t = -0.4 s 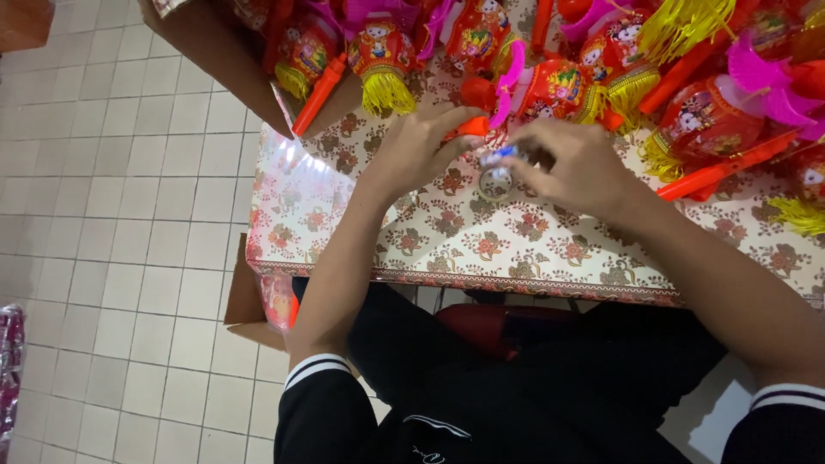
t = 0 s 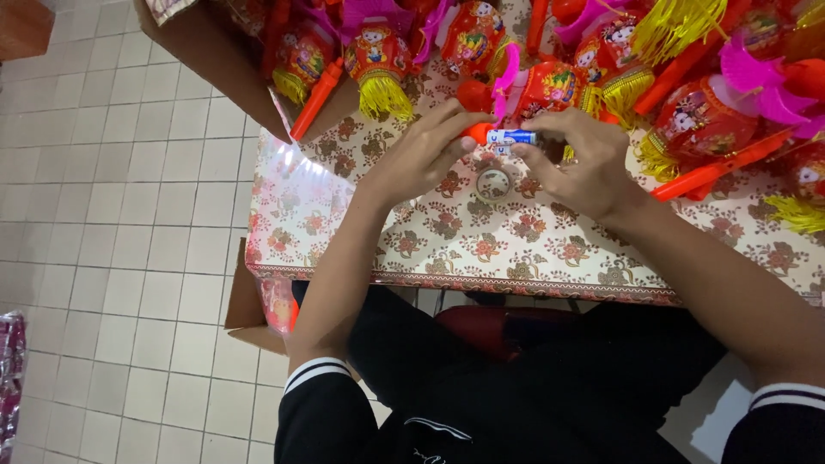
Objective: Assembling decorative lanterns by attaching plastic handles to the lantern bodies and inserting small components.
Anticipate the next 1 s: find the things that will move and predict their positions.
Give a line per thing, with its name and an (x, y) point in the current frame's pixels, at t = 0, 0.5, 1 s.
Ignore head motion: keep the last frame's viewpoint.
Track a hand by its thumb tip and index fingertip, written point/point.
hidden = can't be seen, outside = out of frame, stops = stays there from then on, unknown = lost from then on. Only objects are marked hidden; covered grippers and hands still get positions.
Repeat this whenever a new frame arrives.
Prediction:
right hand: (518, 143)/(527, 125) (507, 153)/(510, 135) (528, 158)/(552, 151)

